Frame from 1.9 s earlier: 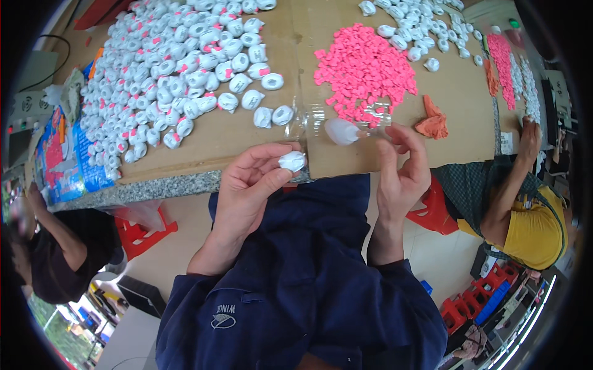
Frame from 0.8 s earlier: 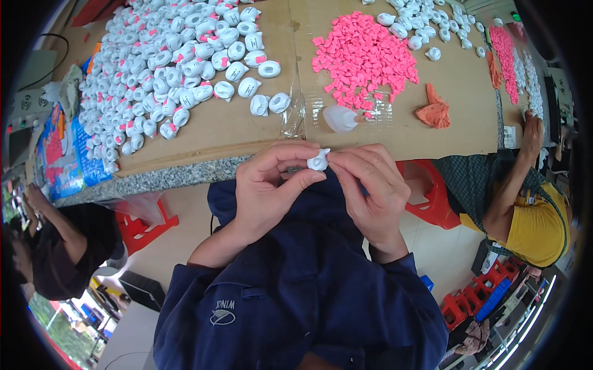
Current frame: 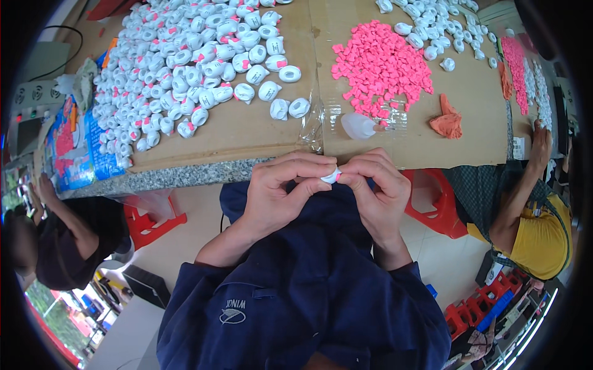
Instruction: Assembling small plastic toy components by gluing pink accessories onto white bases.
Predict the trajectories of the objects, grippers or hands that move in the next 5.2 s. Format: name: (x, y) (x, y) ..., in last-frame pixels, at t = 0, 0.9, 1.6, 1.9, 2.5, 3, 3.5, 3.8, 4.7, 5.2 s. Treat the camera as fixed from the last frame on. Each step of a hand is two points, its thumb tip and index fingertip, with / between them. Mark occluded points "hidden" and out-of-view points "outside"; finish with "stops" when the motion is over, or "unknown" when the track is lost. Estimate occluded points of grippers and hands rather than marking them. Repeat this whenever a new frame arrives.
translucent glue bottle: (359, 126) (383, 138) (372, 176) (370, 176) (373, 174) (374, 174) (391, 160) (362, 130) stops
white toy base: (329, 176) hidden (257, 103) stops
white toy base: (279, 109) (284, 109) (297, 140) (298, 140) (297, 141) (297, 141) (299, 141) (310, 152) (328, 156) (341, 171)
small pink bow: hidden hidden hidden hidden hidden hidden hidden hidden (385, 133) (347, 176)
left hand: (323, 182)/(330, 168) (280, 121)/(282, 100) (294, 150)/(290, 126) (295, 150)/(292, 127) (293, 150)/(290, 130) (293, 151)/(290, 131) (298, 156)/(290, 132) (308, 165)/(305, 140) (322, 168)/(324, 142) (331, 177)/(339, 159)
right hand: (343, 174)/(347, 168) (363, 145)/(385, 125) (356, 190)/(369, 157) (354, 188)/(365, 158) (359, 186)/(368, 159) (361, 184)/(371, 158) (375, 171)/(390, 146) (357, 144)/(372, 122) (392, 135)/(393, 127) (349, 176)/(356, 165)

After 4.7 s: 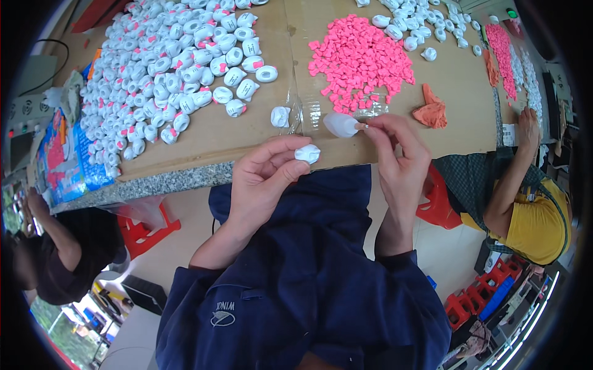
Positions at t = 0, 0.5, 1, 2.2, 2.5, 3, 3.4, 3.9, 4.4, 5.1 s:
translucent glue bottle: (342, 125) (342, 125) (342, 125) (364, 171) (354, 170) (356, 168) (371, 156) (340, 128) stops
white toy base: (308, 154) (321, 168) (315, 171) (282, 97) stops
white toy base: (280, 117) (280, 117) (280, 117) (282, 133) (282, 133) (281, 132) (284, 139) (286, 149) (303, 160) (339, 182)
crumpled orange rag: (430, 111) (430, 111) (430, 111) (430, 111) (430, 111) (430, 111) (430, 111) (430, 111) (430, 110) (431, 145)
small pink bow: (365, 127) (328, 172) (322, 173) (284, 102) stops
left hand: (303, 166)/(305, 140) (313, 175)/(321, 157) (310, 176)/(316, 160) (280, 143)/(280, 118) (280, 143)/(279, 118) (279, 142)/(277, 116) (279, 148)/(279, 127) (281, 157)/(280, 136) (298, 168)/(298, 147) (334, 189)/(334, 170)
right hand: (374, 129)/(375, 121) (332, 173)/(338, 161) (327, 170)/(331, 164) (345, 181)/(360, 151) (338, 183)/(348, 153) (341, 180)/(350, 153) (353, 168)/(365, 140) (332, 135)/(347, 115) (434, 113)/(449, 106) (418, 151)/(433, 141)

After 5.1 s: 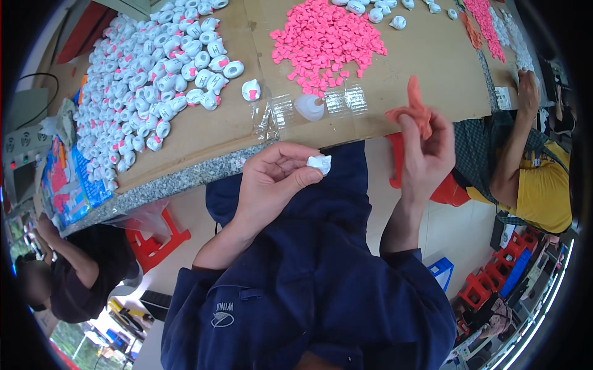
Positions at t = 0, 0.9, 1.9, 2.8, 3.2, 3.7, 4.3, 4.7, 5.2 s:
white toy base: (319, 164) (300, 151) (304, 163) (238, 103) hidden hidden hidden hidden hidden
white toy base: hidden hidden hidden (219, 1) (219, 1) (219, 1) outside outside outside
crumpled orange rag: (413, 113) (416, 77) stops
small pink bow: hidden (337, 123) (312, 163) hidden hidden hidden hidden hidden hidden
left hand: (316, 173)/(314, 154) (297, 165)/(293, 140) (302, 173)/(302, 157) (250, 113)/(241, 84) (251, 76)/(246, 52) outside (231, 6)/outside (233, 6)/outside (231, 2)/outside
right hand: (400, 121)/(415, 109) (348, 129)/(347, 118) (313, 166)/(318, 153) (310, 124)/(327, 98) (308, 120)/(316, 98) stops

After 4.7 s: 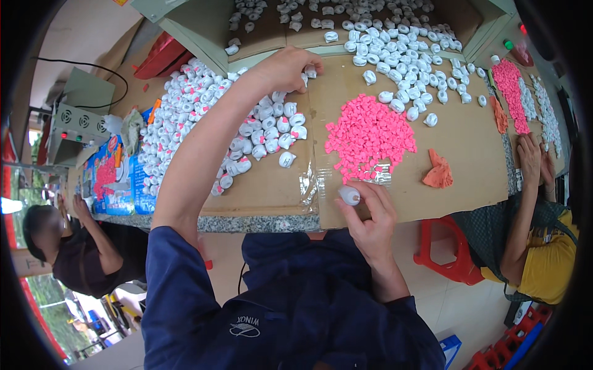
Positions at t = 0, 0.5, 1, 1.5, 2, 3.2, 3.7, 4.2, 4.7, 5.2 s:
translucent glue bottle: (349, 195) (349, 194) (353, 195) (365, 203) (365, 221) (352, 238) (355, 236) (368, 220) (339, 194) (339, 194)
white toy base: hidden hidden hidden (292, 190) (302, 218) (307, 211) (303, 209) (304, 210) (308, 217) (320, 219)
white toy base: (309, 72) (306, 79) (323, 140) (310, 115) stops
white toy base: (287, 159) (287, 159) (287, 159) (291, 173) (287, 176) stops
left hand: (300, 84)/(316, 71) (299, 84)/(312, 75) (317, 180)/(329, 157) (288, 197)/(288, 180) (291, 223)/(298, 203) (305, 222)/(301, 205) (303, 220)/(297, 203) (304, 222)/(302, 201) (306, 226)/(308, 206) (316, 229)/(317, 208)
right hand: (346, 200)/(354, 185) (346, 199)/(354, 184) (347, 201)/(356, 184) (359, 209)/(367, 187) (363, 229)/(376, 202) (348, 244)/(358, 220) (350, 240)/(358, 220) (358, 226)/(375, 202) (350, 206)/(361, 184) (395, 187)/(396, 179)

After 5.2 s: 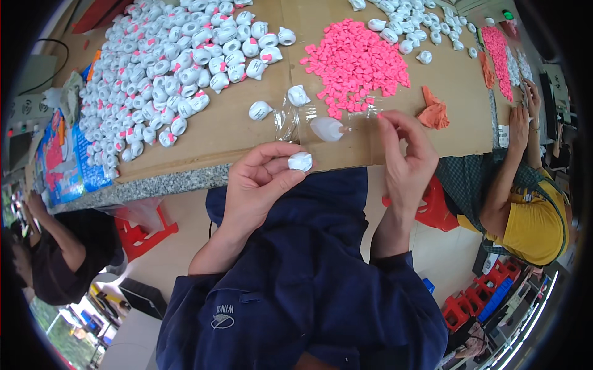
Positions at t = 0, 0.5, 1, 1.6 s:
white toy base: (300, 162) (314, 168) (314, 176) (234, 100)
small pink bow: (380, 116) (322, 170) (321, 174) hidden
left hand: (297, 174)/(295, 148) (307, 179)/(310, 156) (307, 182)/(314, 168) (251, 124)/(241, 101)
right hand: (388, 123)/(389, 114) (329, 172)/(331, 159) (326, 174)/(330, 167) (333, 150)/(351, 127)

